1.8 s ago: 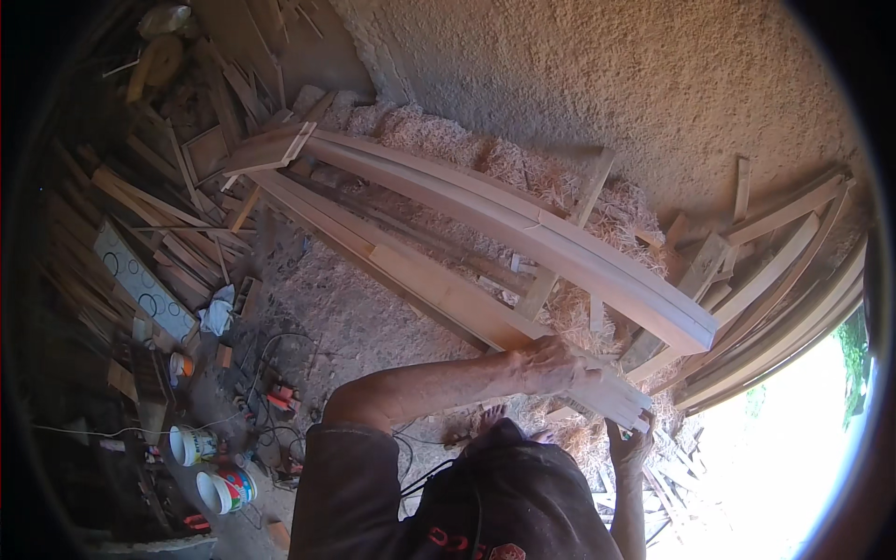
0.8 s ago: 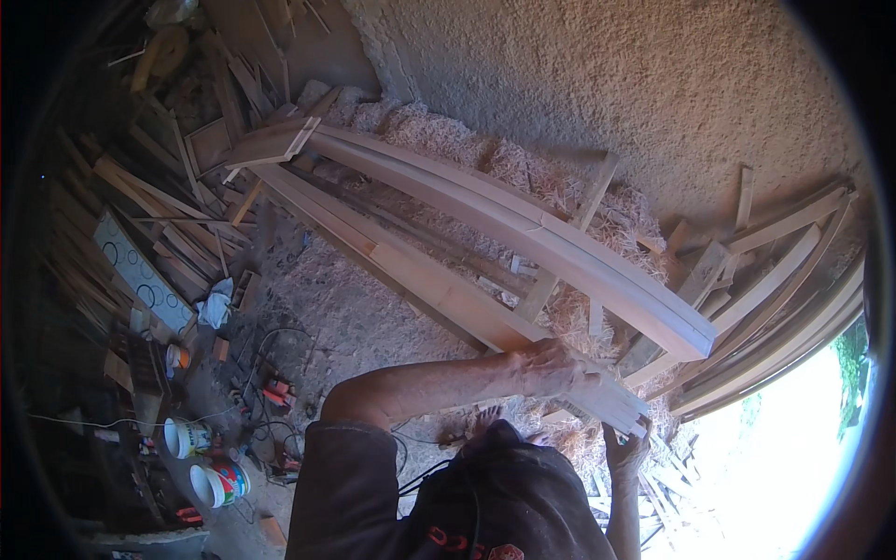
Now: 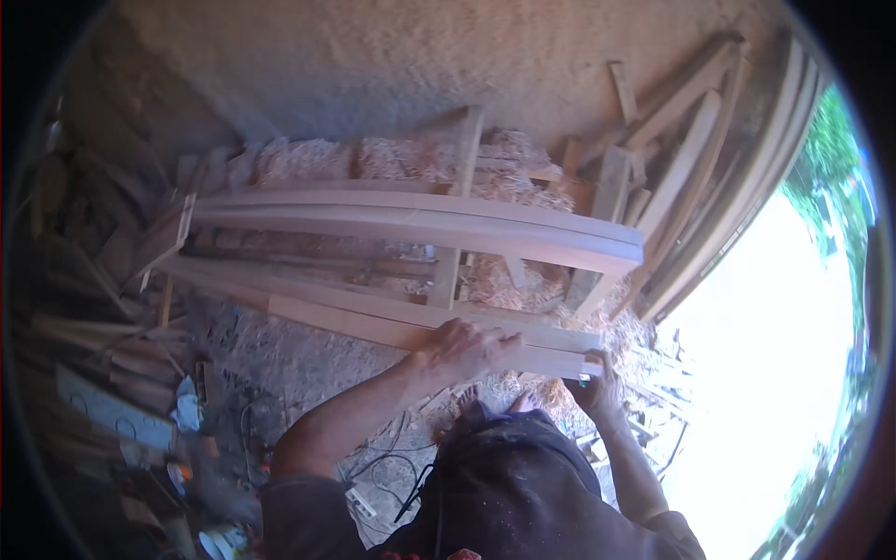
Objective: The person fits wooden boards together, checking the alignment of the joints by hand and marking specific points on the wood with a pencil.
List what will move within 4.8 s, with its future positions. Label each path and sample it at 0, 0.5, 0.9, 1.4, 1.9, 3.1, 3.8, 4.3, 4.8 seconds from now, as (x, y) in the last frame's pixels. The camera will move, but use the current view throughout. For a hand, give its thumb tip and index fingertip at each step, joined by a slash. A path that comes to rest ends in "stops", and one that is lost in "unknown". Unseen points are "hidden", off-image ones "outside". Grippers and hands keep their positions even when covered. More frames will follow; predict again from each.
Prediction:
wide wooden board with notched tenon ends: (420, 340) (429, 340) (428, 340) (434, 338) hidden (450, 354) (454, 351) (451, 348) (456, 343)
green pencil: (582, 381) (567, 382) (568, 383) (568, 381) hidden (600, 363) (587, 362) (621, 332) (546, 319)
left hand: (499, 357)/(516, 338) (486, 364)/(511, 340) (479, 365)/(504, 340) (479, 366)/(502, 336) (522, 335)/(543, 306) (448, 377)/(482, 347) (463, 368)/(487, 347) (462, 373)/(495, 343) (482, 367)/(486, 322)
right hand: (563, 379)/(578, 358) (556, 381)/(571, 359) (555, 381)/(572, 358) (555, 378)/(573, 357) (553, 373)/(561, 343) (598, 371)/(593, 361) (586, 370)/(580, 363) (613, 342)/(608, 339) (522, 387)/(537, 335)

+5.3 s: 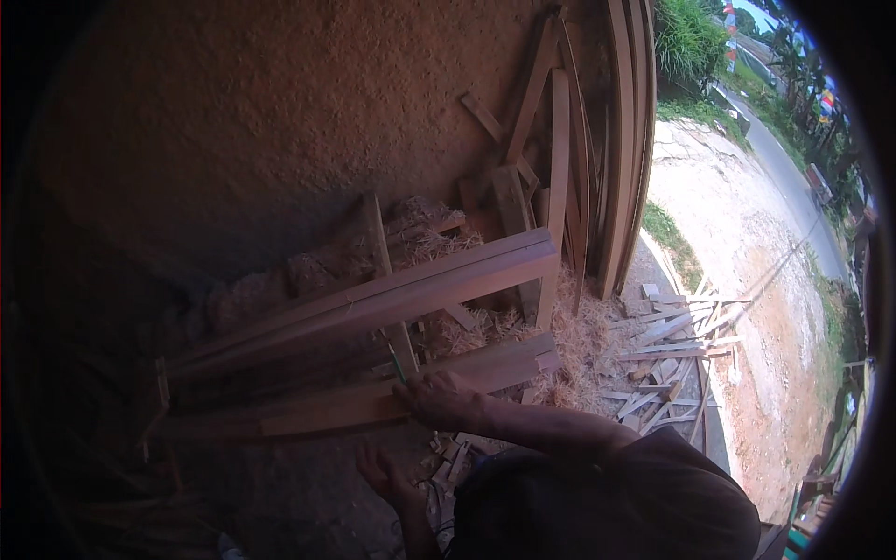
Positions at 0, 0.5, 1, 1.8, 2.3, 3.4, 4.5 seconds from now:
wide wooden board with notched tenon ends: (406, 398) (402, 485) (393, 519) (261, 486) (183, 477) (155, 415) (150, 350)
green pencil: (396, 364) (399, 449) (407, 457) (285, 439) (197, 433) hidden hidden
left hand: (381, 456)/(361, 444) (351, 501)/(360, 474) outside/(362, 523) (281, 502)/(287, 473) (185, 483)/(193, 474) (155, 436)/(169, 438) (126, 358)/(138, 361)
right hand: (417, 413)/(399, 388) (417, 496)/(399, 470) (448, 488)/(414, 475) (308, 475)/(298, 456) (209, 465)/(206, 446) (173, 373)/(176, 367) (170, 324)/(174, 322)

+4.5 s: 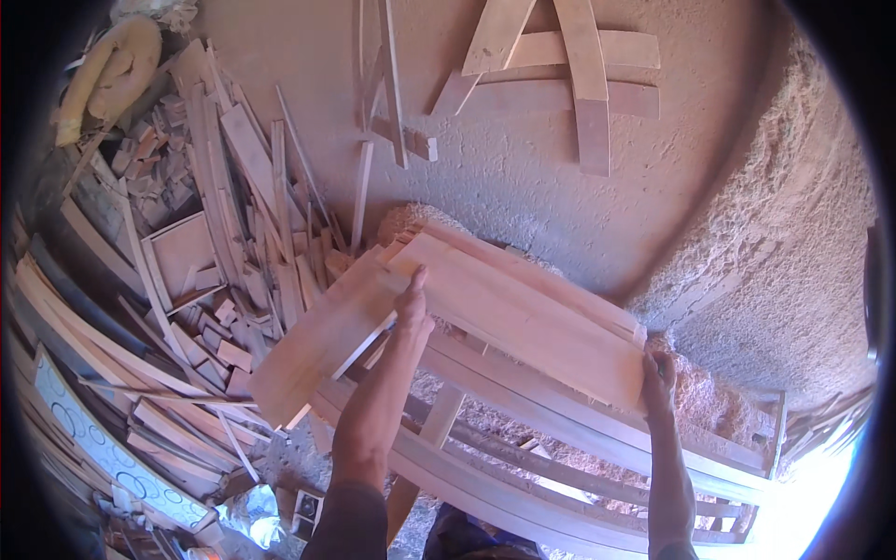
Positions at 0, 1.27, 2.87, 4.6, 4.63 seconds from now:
wide wooden board with notched tenon ends: (521, 319) (562, 346) stops
green pencil: hidden (697, 459) outside hidden hidden
wide wooden board with yellowish grain and tenon ends: hidden hidden (549, 486) (724, 478) (723, 478)
left hand: (424, 267)/(425, 279) (538, 541)/(525, 510) (549, 494)/(558, 482) (731, 506)/(752, 467) (731, 504)/(751, 467)
right hand: (647, 359)/(649, 360) (691, 478)/(680, 454) outside unknown

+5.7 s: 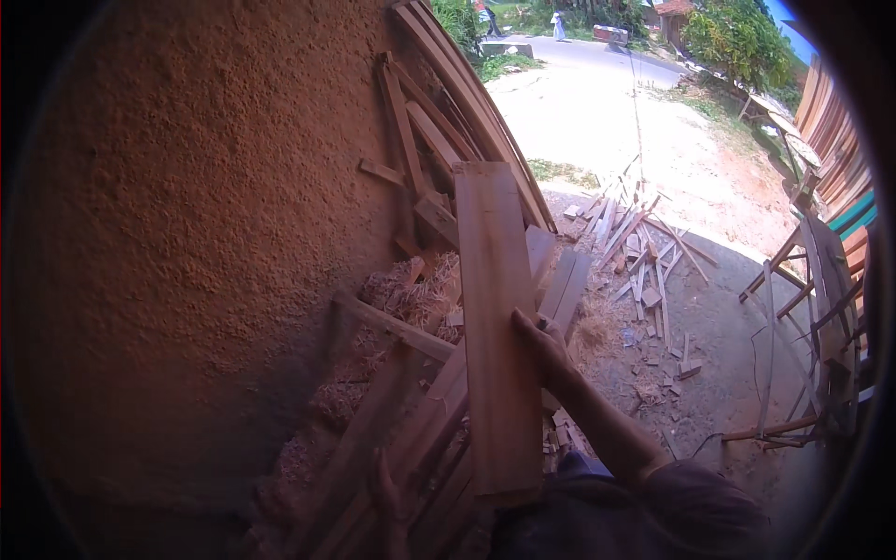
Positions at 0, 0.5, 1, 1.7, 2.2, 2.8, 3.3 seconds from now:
wide wooden board with yellowish grain and tenon ends: (500, 336) (457, 345) (422, 355) (412, 393) (420, 403) (457, 357) (500, 346)
left hand: (423, 476)/(382, 450) (468, 460)/(432, 427) (413, 464)/(391, 429) (399, 459)/(394, 450) (403, 450)/(412, 453) (440, 399)/(429, 404) (493, 411)/(494, 397)
right hand: (514, 315)/(503, 326) (454, 366)/(470, 357) (408, 380)/(428, 358) (429, 395)/(428, 396) (439, 399)/(434, 397) (487, 316)/(477, 330) (505, 281)/(488, 296)

